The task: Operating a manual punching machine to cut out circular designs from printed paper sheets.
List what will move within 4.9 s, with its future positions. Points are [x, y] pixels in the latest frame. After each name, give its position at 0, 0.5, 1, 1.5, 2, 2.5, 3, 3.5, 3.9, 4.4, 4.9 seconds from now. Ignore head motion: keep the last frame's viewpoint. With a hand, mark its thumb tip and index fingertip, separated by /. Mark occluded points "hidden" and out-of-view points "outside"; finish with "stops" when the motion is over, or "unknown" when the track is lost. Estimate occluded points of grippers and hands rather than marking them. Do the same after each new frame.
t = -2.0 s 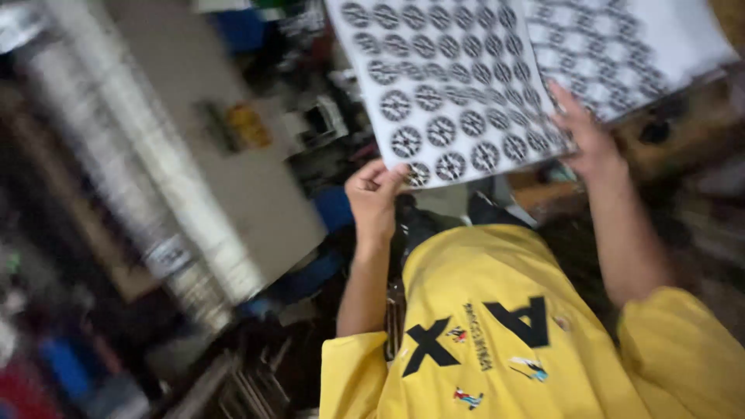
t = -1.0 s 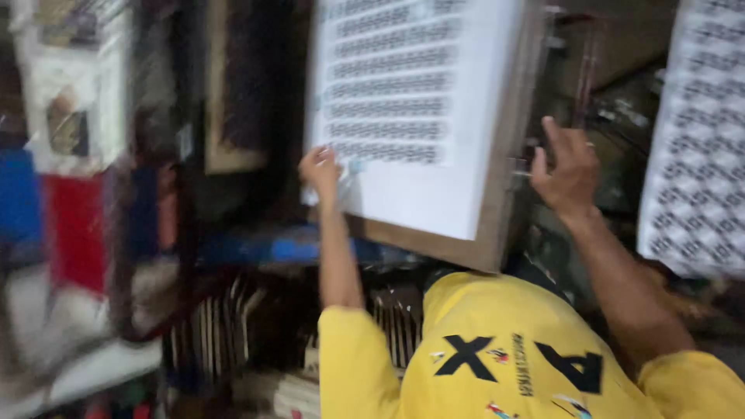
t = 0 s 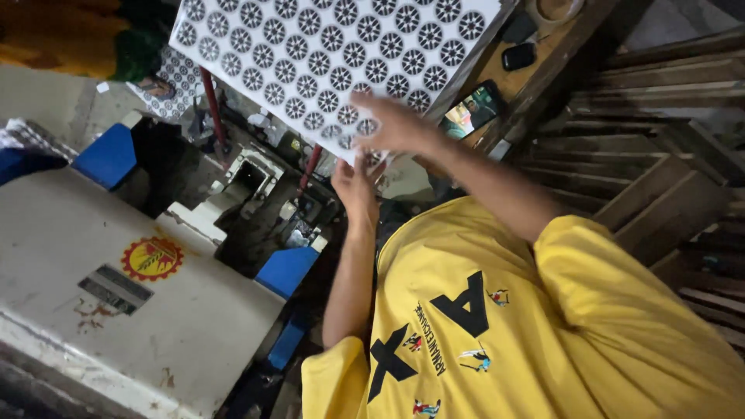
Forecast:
white sheet printed with black wheel designs: [338, 58] [291, 126] [217, 180] [184, 242] hidden hidden hidden hidden hidden hidden hidden
white sheet printed with black wheel designs: hidden [394, 47] [394, 47] [394, 47] [394, 47] [346, 60] [281, 133] [205, 184] [201, 220] hidden hidden
white sheet printed with black wheel designs: hidden hidden hidden hidden hidden hidden [379, 50] [379, 50] [379, 50] [379, 50] [335, 49]
left hand: [362, 154]/[361, 147] [273, 247]/[274, 241] [227, 271]/[233, 270] [219, 312]/[217, 313] [356, 218]/[356, 210] [361, 138]/[355, 125] [266, 262]/[273, 251] [220, 266]/[227, 266] [229, 295]/[226, 298] [324, 228]/[324, 223] [375, 163]/[354, 157]
right hand: [364, 140]/[355, 93] [390, 106]/[372, 84] [251, 193]/[231, 176] [277, 200]/[263, 195] [369, 161]/[357, 119] [399, 84]/[399, 36] [367, 112]/[349, 99] [246, 195]/[227, 177] [262, 201]/[249, 198] [366, 157]/[350, 115] [354, 159]/[340, 111]

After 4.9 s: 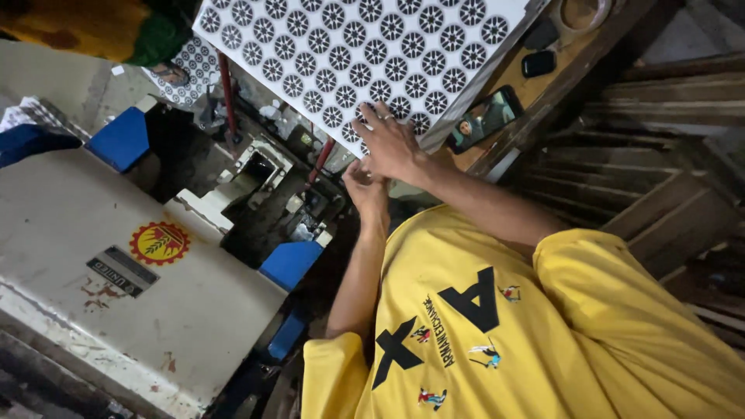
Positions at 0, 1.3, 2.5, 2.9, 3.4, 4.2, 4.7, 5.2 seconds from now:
white sheet printed with black wheel designs: [355, 58] [214, 202] hidden hidden [160, 203] hidden hidden hidden
white sheet printed with black wheel designs: hidden [355, 173] [360, 54] [349, 84] [402, 32] [378, 78] [344, 99] [353, 99]
left hand: [387, 173]/[367, 165] [236, 264]/[242, 267] [383, 164]/[373, 158] [376, 161]/[391, 159] [392, 120]/[414, 117] [344, 164]/[343, 153] [348, 182]/[347, 179] [323, 178]/[331, 177]
right hand: [367, 169]/[356, 120] [247, 197]/[234, 186] [387, 141]/[387, 146] [378, 148]/[386, 145] [469, 82]/[464, 44] [479, 42]/[469, 38] [456, 55]/[449, 44] [456, 63]/[451, 48]

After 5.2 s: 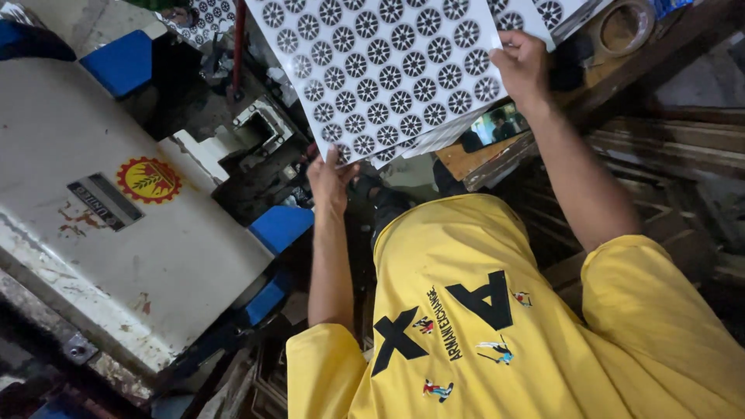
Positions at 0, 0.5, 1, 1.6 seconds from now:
white sheet printed with black wheel designs: [384, 68] [222, 154] [187, 173] hidden
left hand: [331, 145]/[340, 146] [226, 228]/[238, 221] [211, 223]/[219, 225] [280, 218]/[285, 216]
right hand: [491, 56]/[489, 39] [353, 119]/[336, 95] [261, 161]/[249, 146] [455, 80]/[468, 34]

